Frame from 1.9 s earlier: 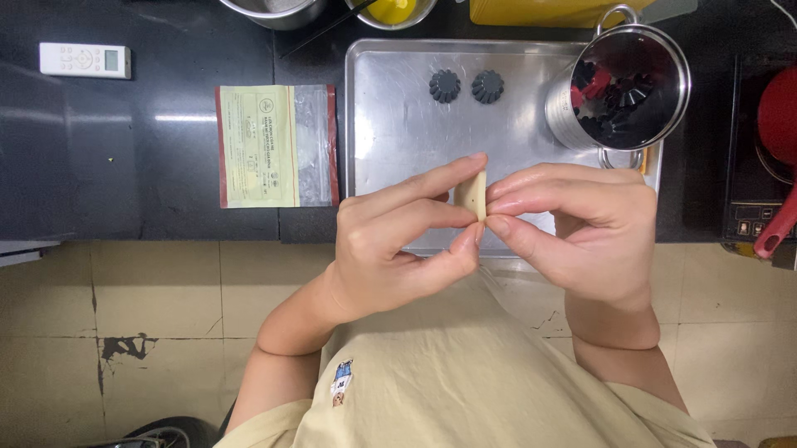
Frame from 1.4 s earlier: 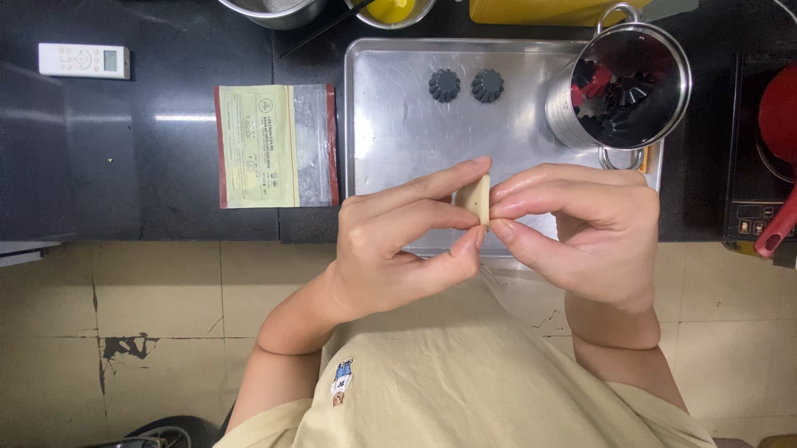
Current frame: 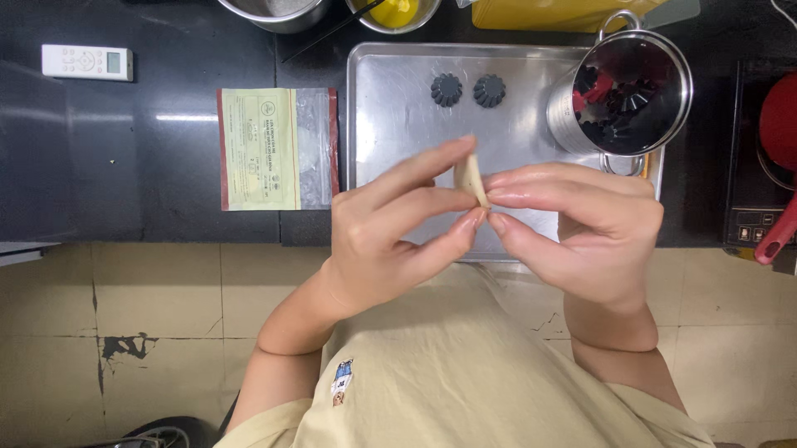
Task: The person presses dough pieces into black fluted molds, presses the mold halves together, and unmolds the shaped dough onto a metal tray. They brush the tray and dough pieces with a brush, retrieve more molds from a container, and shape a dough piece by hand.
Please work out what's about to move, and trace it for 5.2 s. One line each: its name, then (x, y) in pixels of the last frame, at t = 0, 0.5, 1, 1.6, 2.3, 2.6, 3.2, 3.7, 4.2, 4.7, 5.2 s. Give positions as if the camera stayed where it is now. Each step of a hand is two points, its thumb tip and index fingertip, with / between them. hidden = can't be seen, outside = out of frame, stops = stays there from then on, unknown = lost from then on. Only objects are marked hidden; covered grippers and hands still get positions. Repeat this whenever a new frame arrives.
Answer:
stack of round dough wrappers: (472, 179) (465, 170) (468, 177) (470, 194) (469, 193) (470, 194) (464, 191) (467, 195) (464, 182) stops
left hand: (474, 215)/(467, 195) (464, 206)/(462, 190) (469, 217)/(465, 192) (468, 230)/(464, 211) (470, 229)/(462, 217) (470, 227)/(461, 216) (471, 224)/(457, 214) (466, 231)/(461, 214) (470, 214)/(457, 200) (466, 218)/(468, 198) (468, 217)/(460, 200)
right hand: (502, 216)/(503, 187) (483, 202)/(484, 185) (488, 205)/(489, 188) (492, 219)/(490, 206) (491, 221)/(489, 201) (491, 220)/(489, 200) (473, 209)/(478, 197) (492, 225)/(493, 205) (478, 204)/(483, 188) (486, 204)/(485, 185) (466, 197)/(477, 187)

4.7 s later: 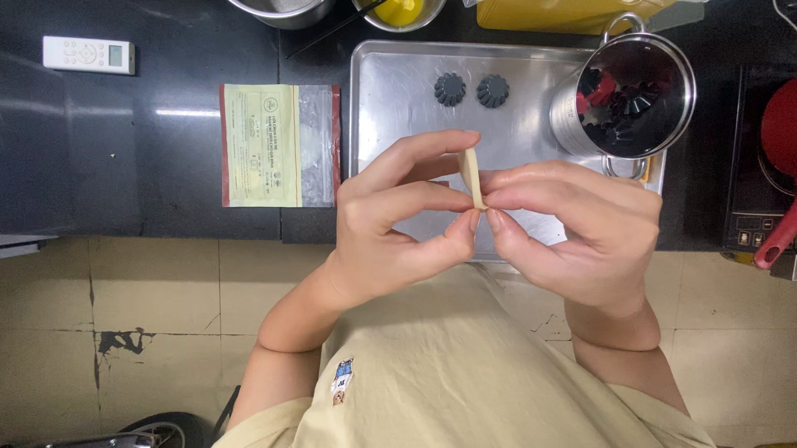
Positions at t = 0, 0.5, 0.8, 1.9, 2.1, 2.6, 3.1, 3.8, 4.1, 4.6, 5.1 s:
stack of round dough wrappers: (472, 178) (467, 179) (471, 187) (470, 172) (473, 168) (465, 145) (462, 116) (467, 122) (470, 131) (469, 130) (463, 133)
left hand: (472, 218)/(475, 198) (475, 217)/(468, 200) (468, 227)/(463, 213) (483, 215)/(469, 195) (478, 207)/(468, 192) (462, 179)/(457, 172) (467, 154)/(459, 129) (459, 144)/(456, 135) (464, 154)/(459, 151) (477, 149)/(479, 129) (460, 140)/(469, 128)
right hand: (494, 204)/(493, 185) (474, 197)/(485, 187) (485, 215)/(494, 203) (488, 201)/(490, 180) (493, 200)/(495, 185) (483, 167)/(489, 158) (469, 142)/(477, 132) (470, 152)/(490, 115) (476, 132)/(489, 126) (484, 130)/(494, 126) (465, 130)/(487, 118)

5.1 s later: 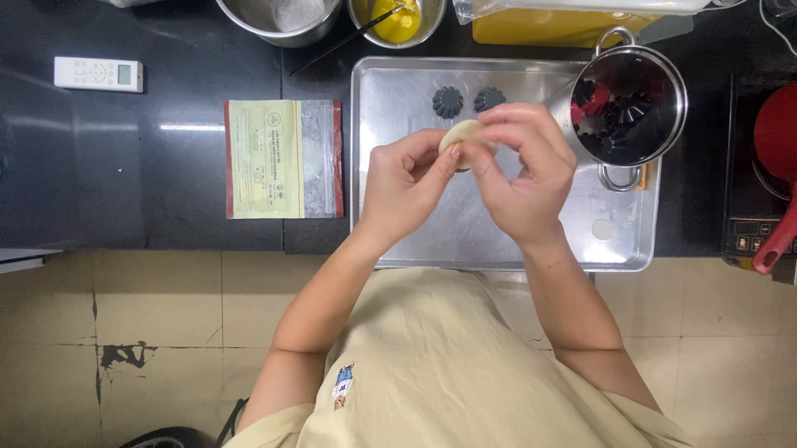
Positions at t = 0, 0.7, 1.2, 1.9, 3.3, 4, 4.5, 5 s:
stack of round dough wrappers: (460, 144) (408, 151) (437, 148) (472, 177) (465, 168) (464, 172) stops
left hand: (457, 151)/(465, 139) (402, 149)/(412, 145) (417, 157)/(439, 139) (462, 212)/(458, 184) (460, 208)/(460, 175) (461, 206)/(456, 188) (462, 213)/(461, 195) (461, 213)/(460, 192)
right hand: (461, 142)/(482, 130) (451, 144)/(453, 150) (439, 174)/(447, 160) (479, 209)/(489, 194) (472, 198)/(487, 180) (476, 199)/(486, 185) (480, 205)/(487, 192) (483, 203)/(485, 190)

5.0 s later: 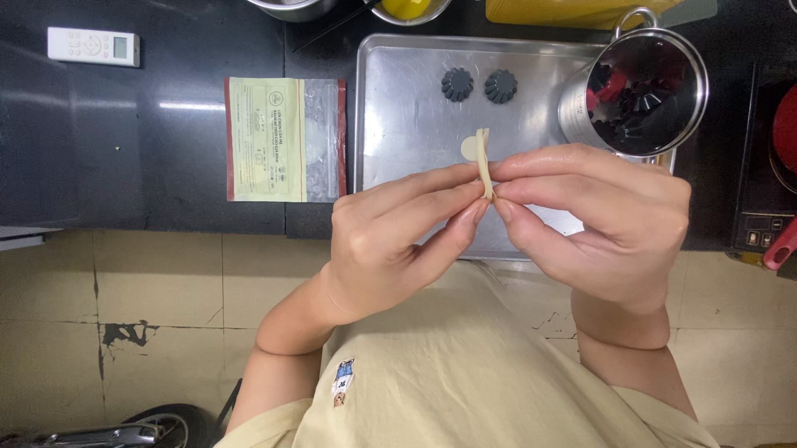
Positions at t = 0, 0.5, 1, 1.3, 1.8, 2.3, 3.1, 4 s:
stack of round dough wrappers: (483, 163) (484, 157) (481, 148) (485, 145) (556, 162) (590, 199) (604, 179) (535, 165)
left hand: (476, 201)/(476, 179) (476, 195)/(477, 172) (475, 187)/(474, 166) (465, 164)/(467, 153) (544, 186)/(547, 174) (580, 206)/(567, 211) (578, 196)/(589, 180) (520, 204)/(526, 180)
right hand: (500, 192)/(504, 178) (500, 185)/(504, 171) (492, 171)/(511, 166) (546, 142)/(554, 133) (563, 171)/(576, 167) (676, 189)/(677, 192) (593, 199)/(623, 190) (546, 194)/(558, 179)

